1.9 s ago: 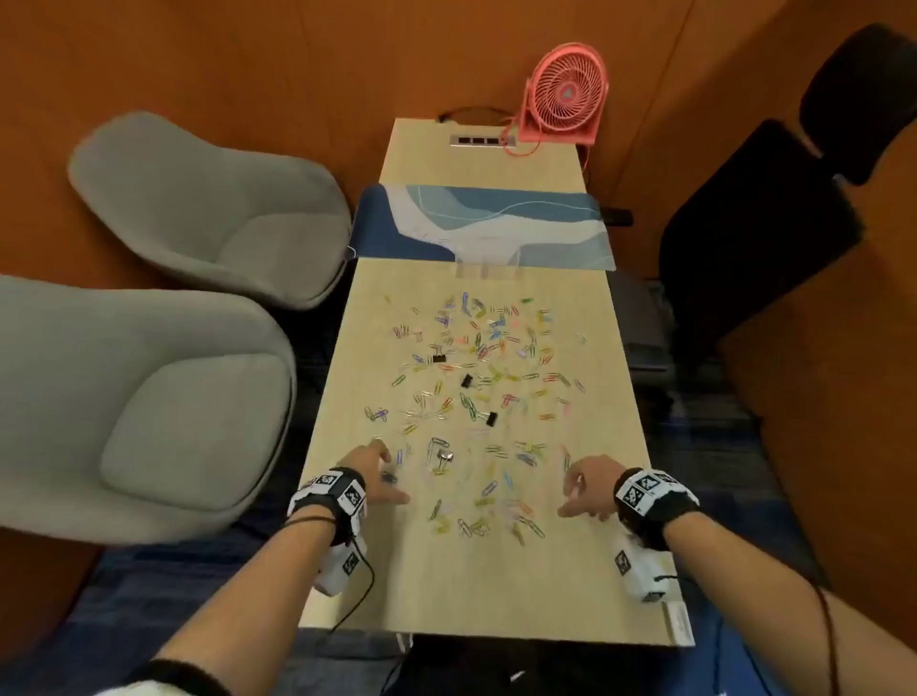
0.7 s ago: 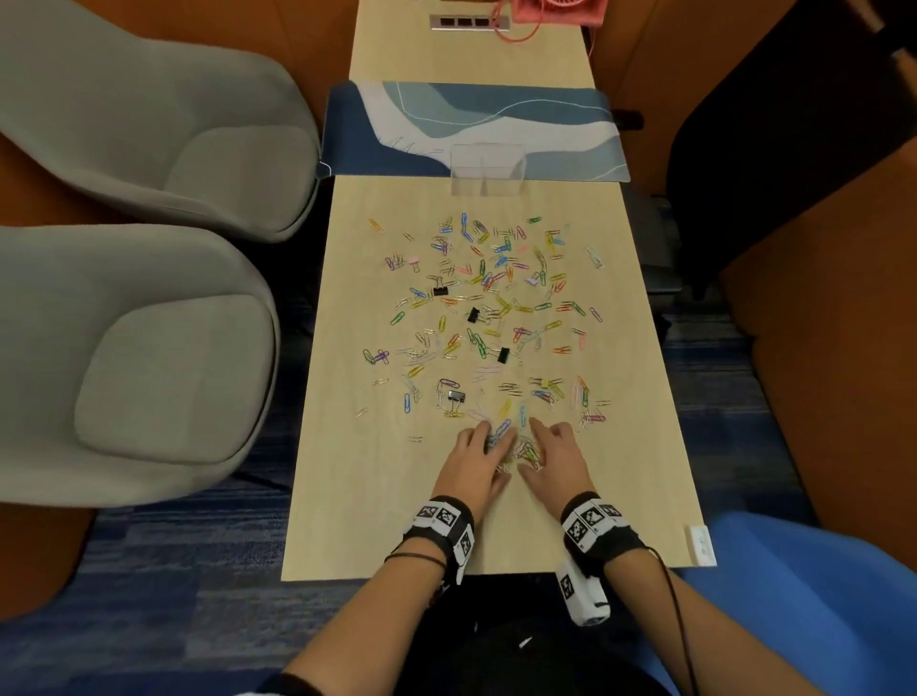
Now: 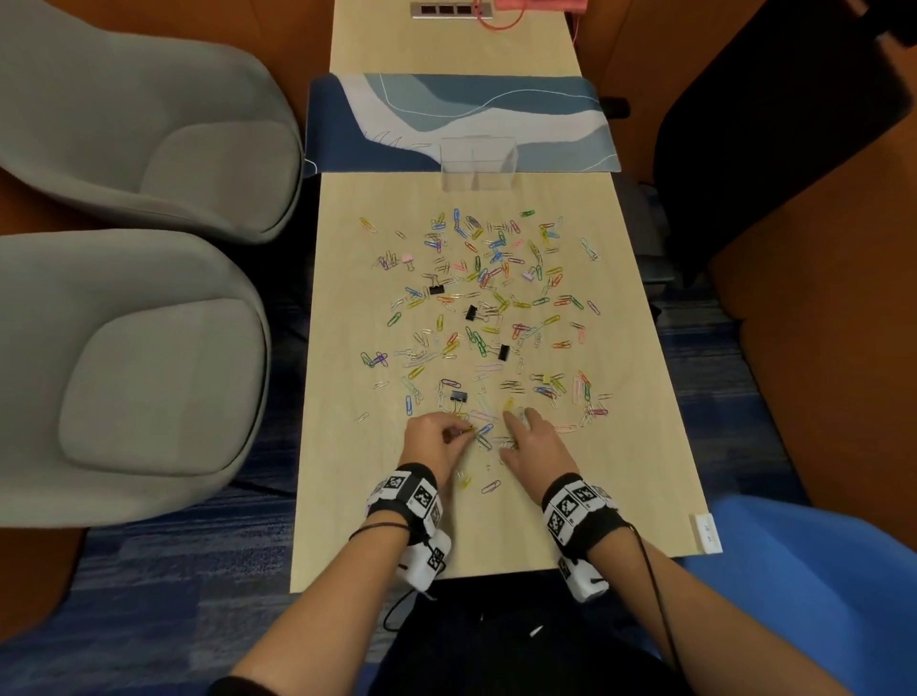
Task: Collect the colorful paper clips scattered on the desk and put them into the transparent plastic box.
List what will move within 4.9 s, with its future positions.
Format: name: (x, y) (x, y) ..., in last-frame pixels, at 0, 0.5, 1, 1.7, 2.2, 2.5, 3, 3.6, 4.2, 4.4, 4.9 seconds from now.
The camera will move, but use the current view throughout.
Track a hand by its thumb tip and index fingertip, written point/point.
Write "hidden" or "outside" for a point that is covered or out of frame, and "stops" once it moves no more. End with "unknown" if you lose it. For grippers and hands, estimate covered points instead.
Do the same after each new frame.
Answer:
small bunch of paper clips: (470, 428) (454, 402) (472, 248) (500, 125) (497, 130) (485, 130) hidden hidden hidden hidden hidden
bunch of blue and orange paper clips: (507, 439) (504, 426) (543, 297) (529, 98) (507, 129) (494, 149) (486, 164) (491, 179) stops
bunch of pink and red paper clips: hidden hidden hidden hidden hidden hidden hidden hidden (551, 435) (544, 434) (514, 456)
left hand: (475, 436)/(471, 431) (459, 408)/(456, 402) (474, 256)/(468, 252) (498, 133)/(497, 129) (493, 153)/(496, 136) (483, 141)/(483, 133) (484, 147)/(483, 141) (462, 323)/(458, 311) (476, 505)/(439, 433) (486, 491)/(472, 440) (515, 471)/(474, 415)
right hand: (506, 448)/(509, 412) (515, 426)/(504, 426) (551, 303)/(547, 292) (533, 93)/(534, 87) (512, 122)/(512, 116) (499, 136)/(492, 135) (485, 141)/(487, 140) (558, 300)/(562, 297) (547, 450)/(543, 425) (568, 459)/(578, 418) (515, 458)/(526, 417)

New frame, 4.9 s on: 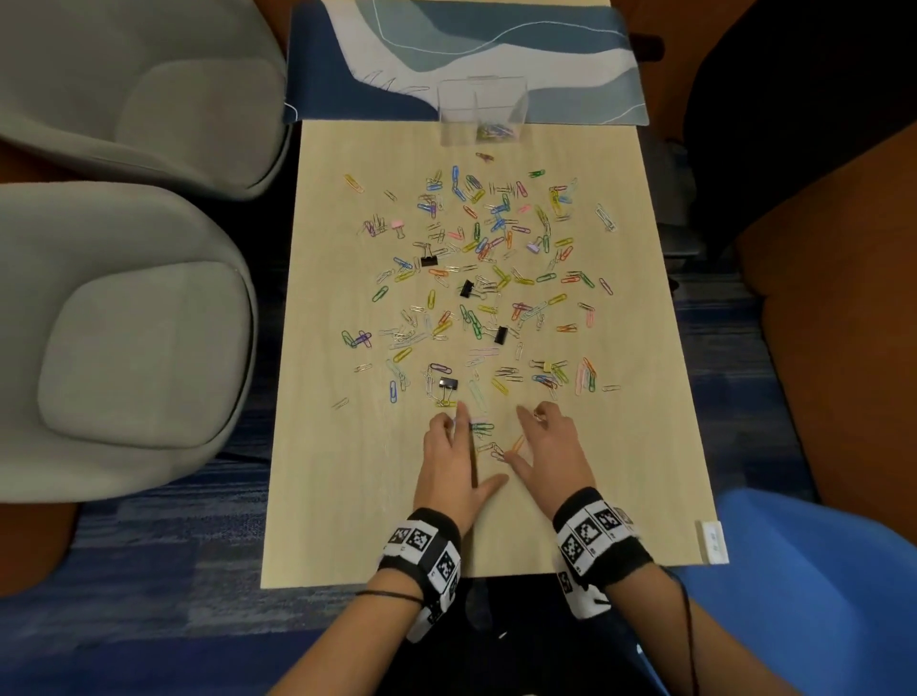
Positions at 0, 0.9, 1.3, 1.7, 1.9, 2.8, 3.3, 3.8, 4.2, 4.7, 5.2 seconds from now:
small bunch of paper clips: (477, 429) (484, 406) (476, 368) (465, 204) (483, 90) (501, 88) (498, 102) hidden hidden hidden hidden
bunch of pink and red paper clips: (506, 451) (515, 414) (536, 377) (599, 218) (595, 107) (523, 78) (509, 88) (493, 130) stops
left hand: (506, 469)/(464, 406) (481, 419)/(480, 418) (474, 376)/(473, 366) (469, 206)/(464, 198) (487, 87)/(479, 80) (498, 86)/(503, 79) (501, 92)/(500, 93) (473, 105)/(471, 107) (454, 234)/(451, 230) (345, 412)/(327, 389) (439, 440)/(406, 389)
right hand: (507, 454)/(521, 409) (534, 434)/(525, 434) (538, 390)/(535, 383) (604, 210)/(602, 198) (601, 93)/(601, 77) (525, 52)/(528, 48) (512, 76)/(510, 67) (508, 84)/(496, 78) (567, 231)/(566, 223) (603, 396)/(601, 361) (544, 398)/(556, 364)

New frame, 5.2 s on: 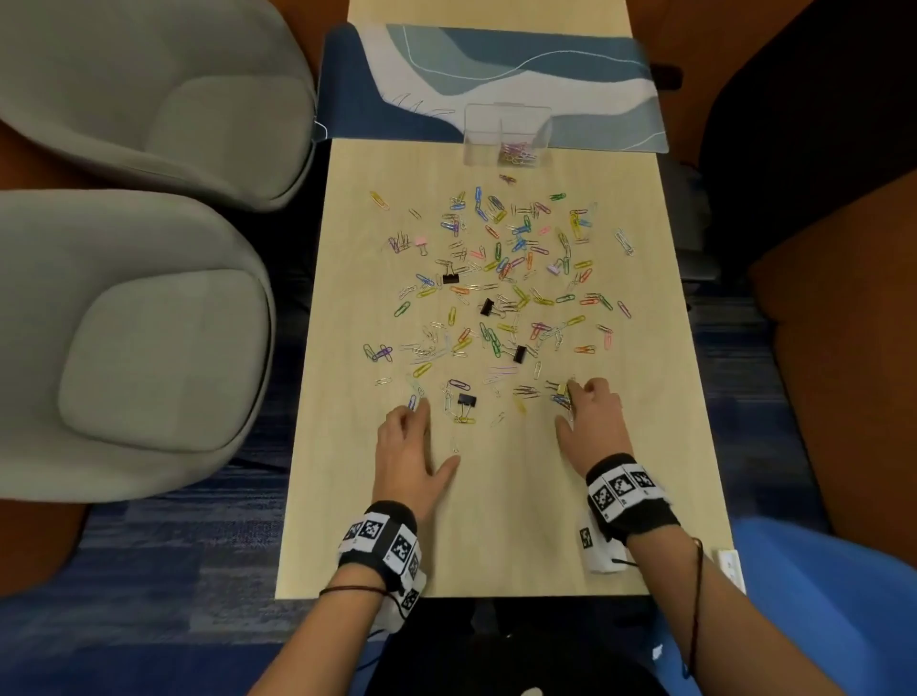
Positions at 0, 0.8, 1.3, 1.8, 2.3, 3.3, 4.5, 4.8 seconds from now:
black binder clip: (466, 400) (470, 386) (580, 370) (581, 361) stops
small bunch of paper clips: hidden hidden (438, 388) (434, 391) (450, 356) (485, 277) (528, 113) (525, 130)
bunch of multicolored paper clips: (562, 395) (538, 408) (538, 408) (538, 408) (517, 407) (567, 277) (546, 101) (535, 95)
left hand: (457, 457)/(425, 405) (466, 393)/(474, 380) (575, 369)/(581, 360) (430, 381)/(411, 358) (474, 417)/(451, 370) (478, 285)/(483, 280) (523, 115)/(526, 111) (525, 111)/(524, 101)
right hand: (561, 418)/(574, 385) (558, 389)/(561, 386) (614, 394)/(610, 385) (548, 424)/(556, 394) (526, 418)/(525, 413) (577, 287)/(573, 272) (551, 103)/(551, 91) (544, 96)/(540, 87)

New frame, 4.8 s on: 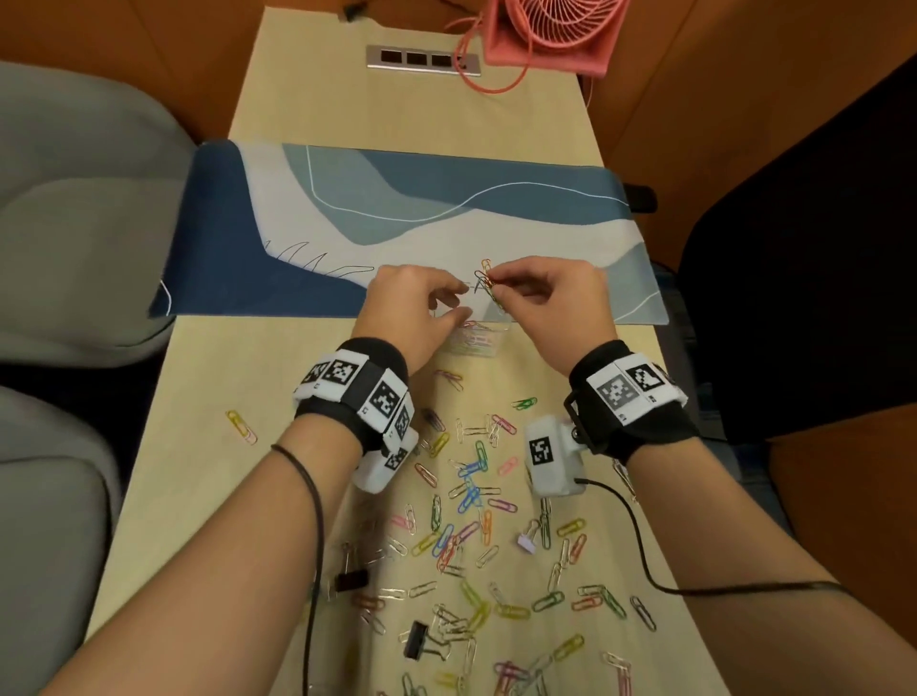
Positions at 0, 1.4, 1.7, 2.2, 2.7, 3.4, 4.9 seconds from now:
bunch of multicolored paper clips: (484, 277) (453, 359) (453, 359) (453, 359) (453, 359) (453, 359) hidden
bunch of purple and green paper clips: outside outside outside outside outside (271, 634) hidden
small bunch of paper clips: hidden outside outside outside outside outside (476, 303)
left hand: (470, 301)/(467, 284) outside outside outside outside (256, 679)/(262, 654) (416, 350)/(422, 336)
right hand: (497, 287)/(490, 274) outside outside outside outside outside/(543, 685) (478, 302)/(474, 290)

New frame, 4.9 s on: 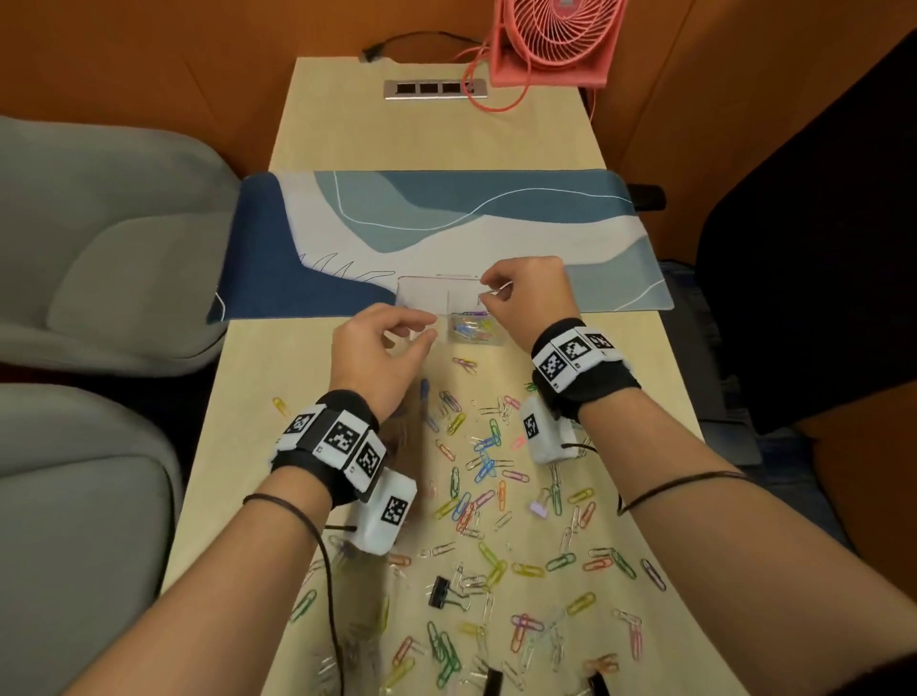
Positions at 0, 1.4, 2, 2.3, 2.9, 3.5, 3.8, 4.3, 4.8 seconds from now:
small bunch of paper clips: hidden outside outside outside (369, 600) (458, 266) (483, 280) hidden hidden
small bunch of paper clips: hidden outside outside outside (445, 690) (560, 279) (538, 269) (487, 282) hidden
left hand: (430, 332)/(435, 320) outside outside outside (366, 612)/(366, 596) (454, 266)/(453, 257) (483, 280)/(483, 276) (446, 306)/(455, 286) (402, 452)/(413, 443)
right hand: (485, 291)/(482, 281) outside outside outside outside (563, 283)/(570, 261) (543, 273)/(544, 253) (502, 287)/(484, 284) (501, 377)/(483, 369)

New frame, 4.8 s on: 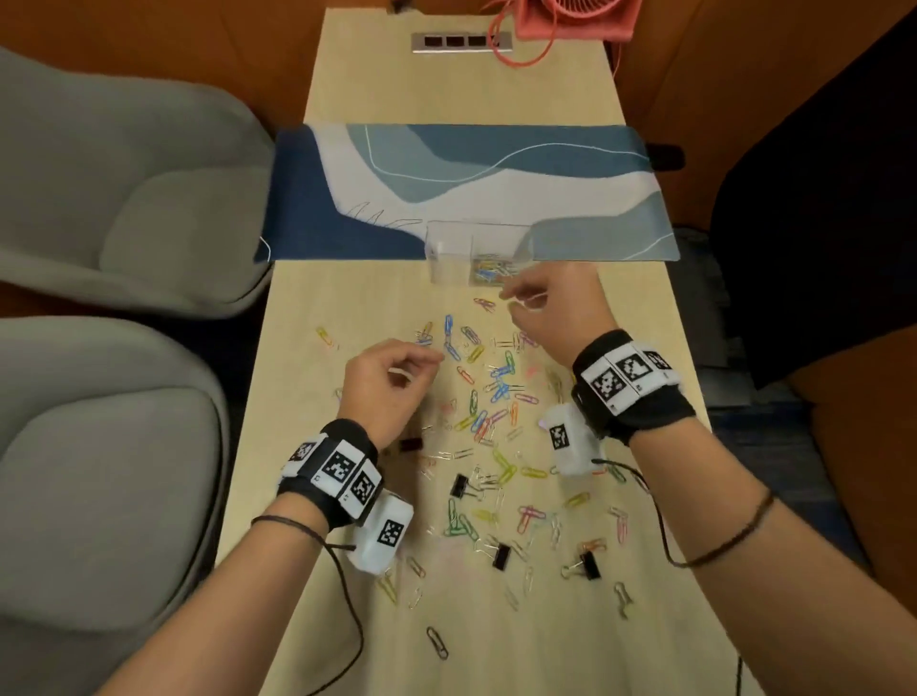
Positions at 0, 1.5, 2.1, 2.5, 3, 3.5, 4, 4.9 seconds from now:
small bunch of paper clips: hidden (442, 576) (435, 567) (414, 534) (424, 297) (489, 219) (494, 242) hidden
small bunch of paper clips: hidden (503, 617) (503, 603) (516, 605) (601, 311) (557, 196) (528, 224) hidden
left hand: (431, 366)/(442, 357) (458, 627)/(447, 565) (435, 572)/(448, 562) (423, 542)/(432, 522) (443, 300)/(432, 279) (499, 224)/(500, 210) (505, 245)/(510, 230) (417, 476)/(422, 451)
right hand: (518, 304)/(503, 296) (514, 660)/(511, 598) (530, 623)/(515, 622) (516, 599)/(514, 598) (602, 309)/(608, 302) (556, 199)/(559, 191) (534, 216)/(530, 210) (537, 459)/(524, 456)

